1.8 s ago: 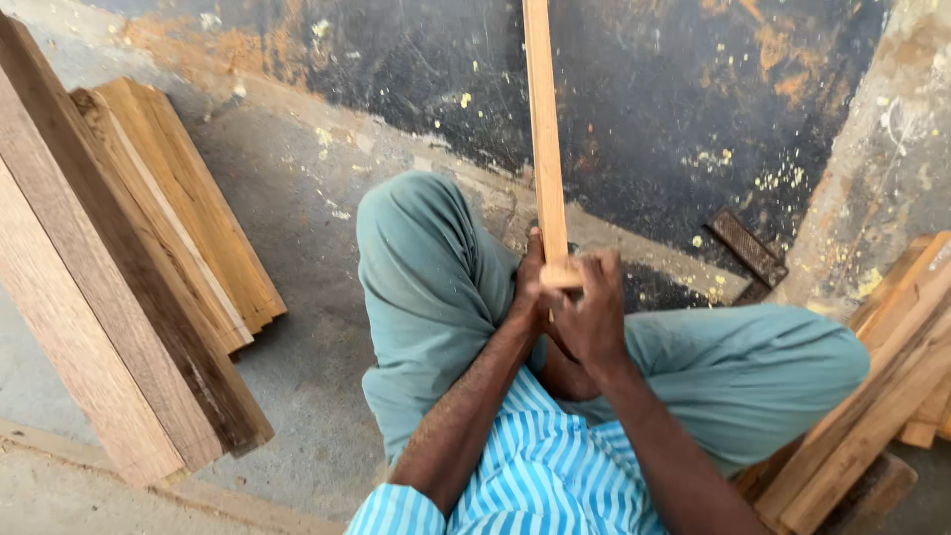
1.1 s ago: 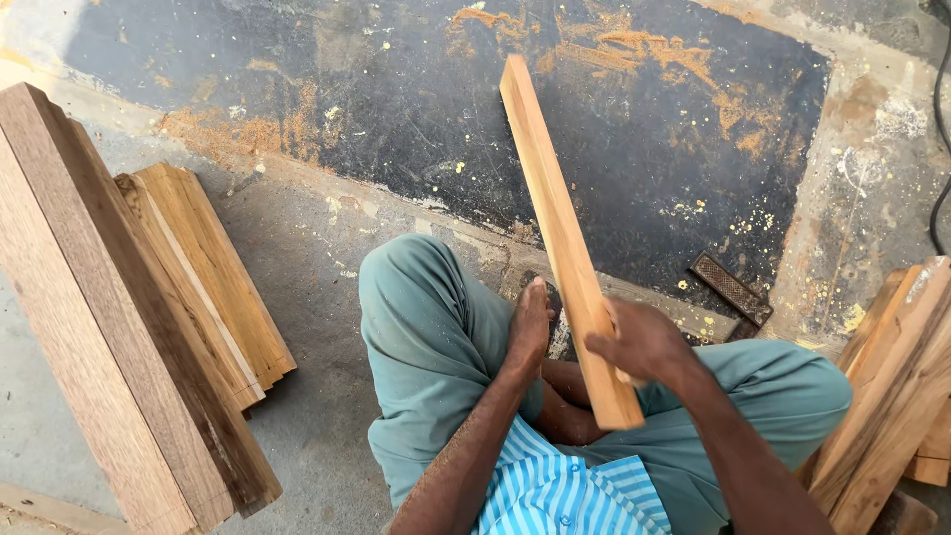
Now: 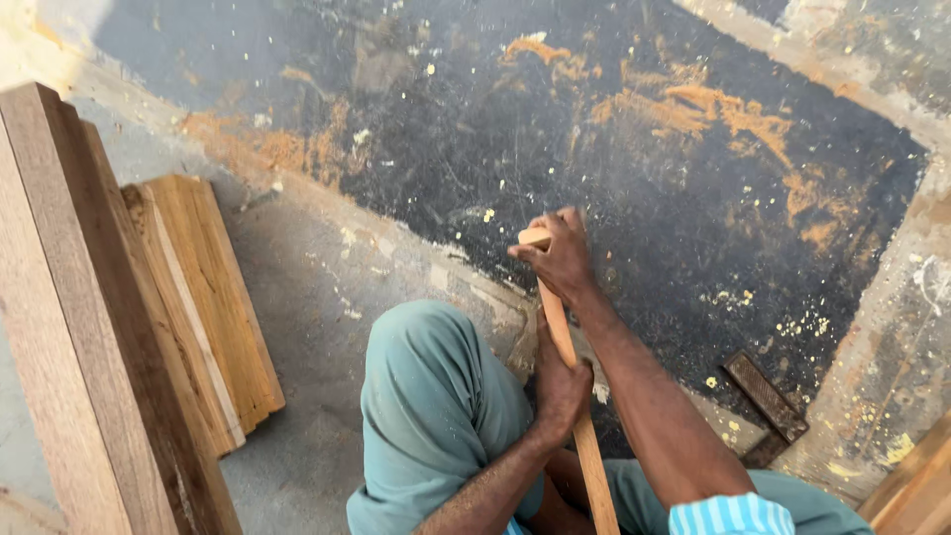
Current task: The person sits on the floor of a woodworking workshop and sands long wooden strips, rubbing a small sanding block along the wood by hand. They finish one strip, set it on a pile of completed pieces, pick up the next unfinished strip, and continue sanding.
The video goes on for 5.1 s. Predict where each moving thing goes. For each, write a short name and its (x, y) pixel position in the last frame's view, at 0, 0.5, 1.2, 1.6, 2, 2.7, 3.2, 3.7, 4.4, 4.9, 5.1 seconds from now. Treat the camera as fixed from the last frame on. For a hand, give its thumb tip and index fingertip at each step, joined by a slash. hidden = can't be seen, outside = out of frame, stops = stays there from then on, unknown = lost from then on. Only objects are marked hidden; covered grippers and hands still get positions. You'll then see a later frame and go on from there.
light orange wooden strip: (582, 416) (590, 422) (596, 376) (653, 225) (568, 237) (531, 224) (531, 214) (530, 229) (531, 205) (565, 289) (596, 388)
small wooden sanding block: (535, 238) (547, 250) (664, 279) (636, 313) (608, 347) (558, 408) (549, 396) (545, 403) (550, 363) (625, 440) (615, 393)
left hand: (581, 362)/(539, 309) (590, 354)/(551, 308) (607, 316)/(556, 260) (779, 257)/(784, 143) (548, 327)/(552, 302) (520, 326)/(556, 343) (523, 324)/(561, 341) (525, 321)/(560, 331) (523, 318)/(561, 331) (542, 321)/(550, 318) (579, 303)/(531, 291)
right hand: (506, 266)/(537, 235) (505, 262)/(539, 237) (631, 213)/(634, 230) (643, 253)/(656, 246) (609, 389)/(636, 362) (541, 433)/(562, 396) (517, 419)/(551, 388) (514, 418)/(554, 388) (525, 371)/(560, 344) (586, 417)/(607, 365) outside/(668, 499)

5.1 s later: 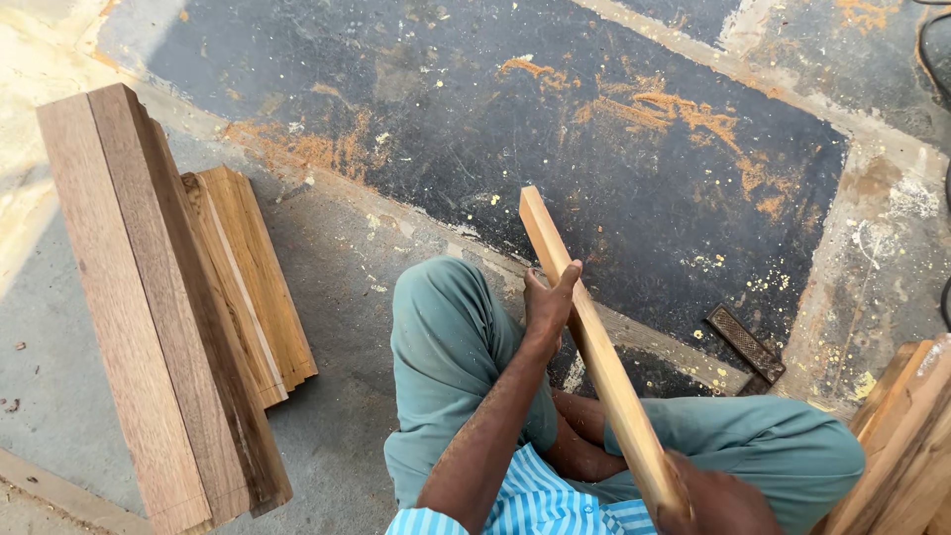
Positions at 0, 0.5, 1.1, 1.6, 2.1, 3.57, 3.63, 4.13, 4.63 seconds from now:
light orange wooden strip: (597, 349) (590, 371) (581, 345) (581, 329) (539, 264) (80, 272) (64, 255) (24, 283) (190, 285)
small wooden sanding block: (615, 344) (588, 252) (540, 256) (544, 196) hidden hidden hidden hidden hidden
left hand: (576, 276)/(531, 275) (578, 313)/(534, 278) (573, 315)/(531, 281) (570, 297)/(530, 252) (520, 170)/(502, 154) (163, 258)/(63, 237) (163, 257)/(59, 235) (144, 227)/(25, 209) (392, 233)/(346, 186)
right hand: (663, 492)/(670, 442) (574, 271)/(583, 266) (499, 256)/(523, 236) (531, 203)/(547, 200) (621, 356)/(628, 330) unknown

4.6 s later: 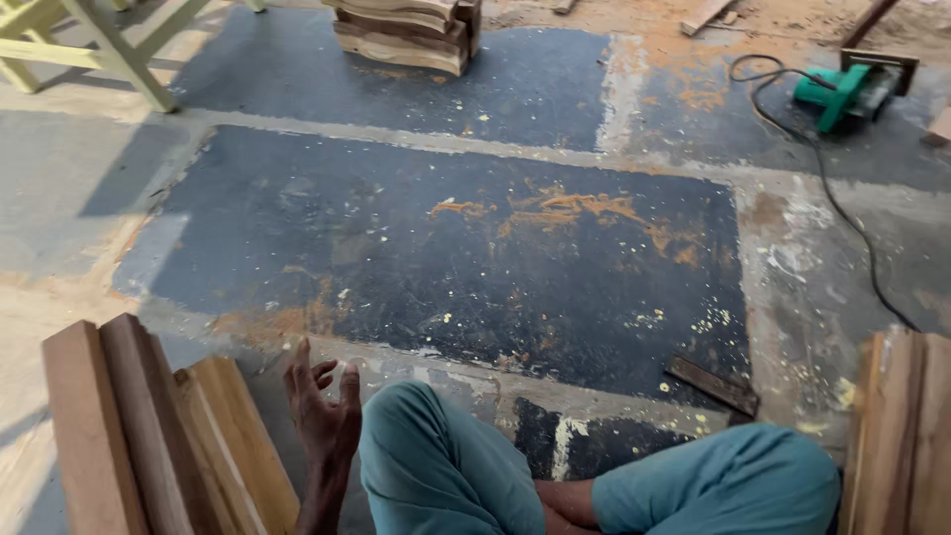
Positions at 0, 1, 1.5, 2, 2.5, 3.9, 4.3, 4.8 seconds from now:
brown grained wooden strip: (895, 438) (558, 376) (525, 370) (526, 351) (526, 336) (527, 330) (625, 497) (610, 504)
small wooden sanding block: hidden (611, 505) (635, 534) (608, 526) (543, 465) (569, 429) (544, 393) (516, 351)
left hand: (350, 373)/(305, 344) (552, 456)/(587, 468) (519, 461)/(562, 469) (517, 422)/(551, 435) (515, 402)/(550, 418) (528, 416)/(557, 423) (567, 386)/(518, 389) (555, 409)/(517, 390)
right hand: (770, 508)/(825, 485) (580, 471)/(594, 413) (575, 478)/(574, 459) (594, 463)/(582, 470) (530, 494)/(549, 456) (531, 418)/(550, 392) outside (517, 359)/(513, 345)

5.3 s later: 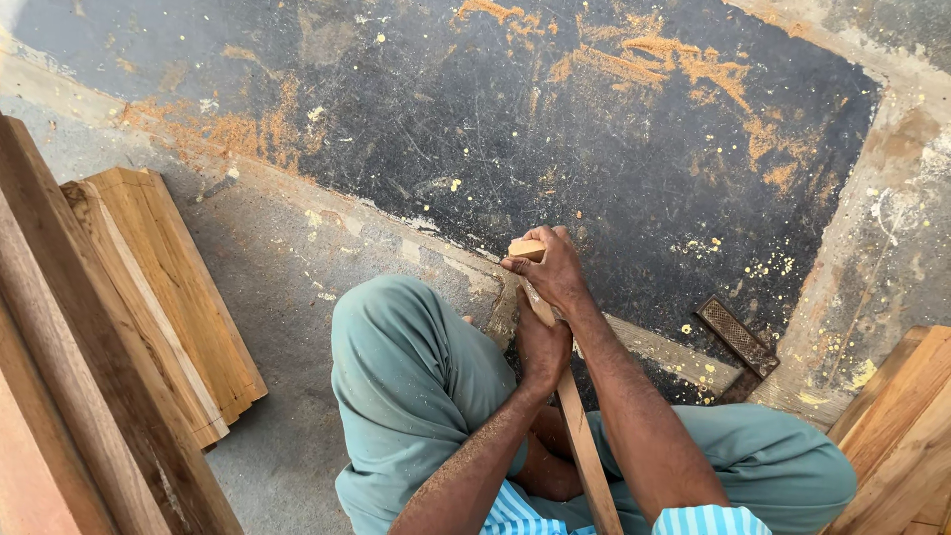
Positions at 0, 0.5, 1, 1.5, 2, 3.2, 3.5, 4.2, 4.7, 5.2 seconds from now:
brown grained wooden strip: (575, 416) (571, 401) (568, 401) (565, 345) (887, 201) (502, 189) (500, 198) (505, 185) (510, 194) (503, 189)
small wooden sanding block: (526, 250) (529, 260) (530, 270) (650, 321) outside (530, 365) (520, 366) (522, 343) (526, 323) (517, 320)
left hand: (568, 303)/(522, 280) (569, 312)/(519, 288) (569, 315)/(525, 290) (565, 282)/(538, 252) (897, 288)/(917, 126) (493, 294)/(531, 307) (493, 277)/(530, 296) (498, 288)/(547, 310) (503, 295)/(542, 308) (502, 283)/(537, 297)
right hand: (489, 262)/(519, 236) (494, 272)/(524, 244) (490, 268)/(521, 241) (629, 269)/(622, 279) outside/(915, 278) (522, 396)/(537, 364) (491, 385)/(526, 348) (492, 363)/(528, 333) (493, 357)/(528, 330) (490, 325)/(528, 302)

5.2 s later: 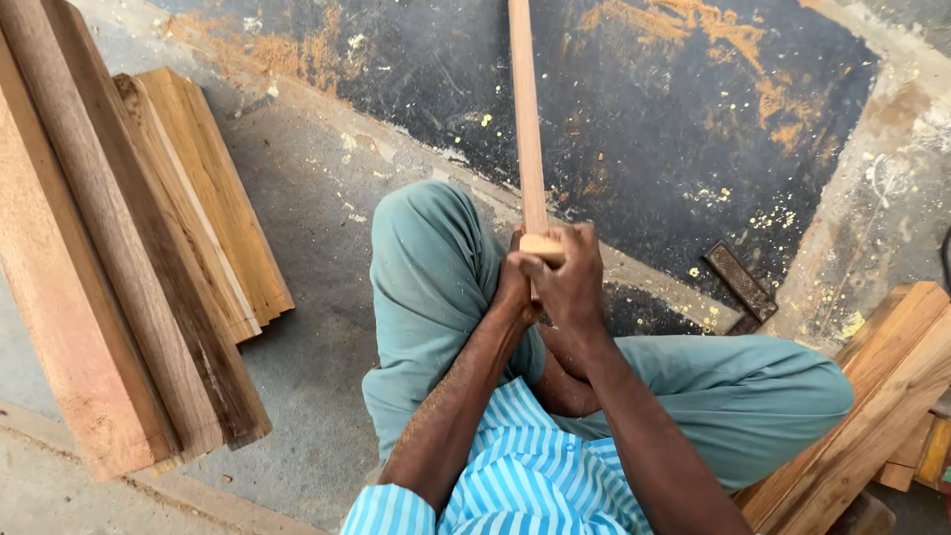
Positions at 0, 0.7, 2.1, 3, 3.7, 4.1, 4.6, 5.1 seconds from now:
brown grained wooden strip: (528, 134) (626, 292) (589, 209) (581, 247) (121, 183) (123, 214) hidden hidden
pale tan wooden strip: (869, 431) (869, 431) (869, 431) (869, 431) (869, 431) (869, 431) (869, 431) (879, 448)
small wooden sanding block: (541, 248) (670, 442) (532, 189) hidden (452, 318) (613, 316) outside (778, 524)
left hand: (521, 227)/(554, 241) (562, 224)/(519, 224) (571, 285)/(533, 254) (581, 228)/(556, 204) (173, 192)/(78, 134) (161, 215)/(26, 191) unknown
right hand: (516, 250)/(551, 233) (639, 399)/(654, 373) (511, 205)/(532, 193) (630, 354)/(623, 335) (389, 270)/(381, 242) (586, 255)/(573, 235) (857, 505)/(907, 534) (777, 523)/outside

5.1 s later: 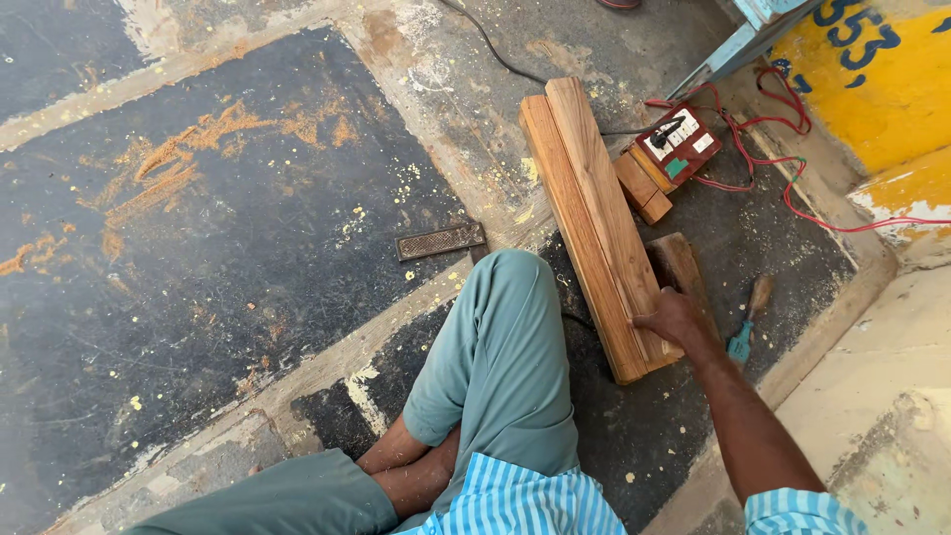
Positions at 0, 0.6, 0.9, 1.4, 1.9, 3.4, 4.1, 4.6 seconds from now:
pale tan wooden strip: (612, 220) (369, 253) (233, 346) (221, 333) (223, 328) (204, 336) (309, 352) (413, 385)
small wooden sanding block: (609, 354) (502, 409) (401, 419) (334, 427) (311, 422) (306, 441) (457, 383) (376, 323)
left hand: (358, 493)/(326, 455) (373, 399)/(417, 371) (321, 420)/(362, 392) (291, 404)/(332, 380) (291, 395)/(331, 371) (267, 390)/(304, 363) (288, 380)/(295, 378) (338, 363)/(289, 377)
right hand: (631, 325)/(666, 304) (464, 366)/(436, 340) (352, 397)/(356, 384) (330, 459)/(334, 410) (313, 467)/(323, 414) (276, 468)/(281, 414) (415, 404)/(413, 374) (365, 357)/(376, 331)

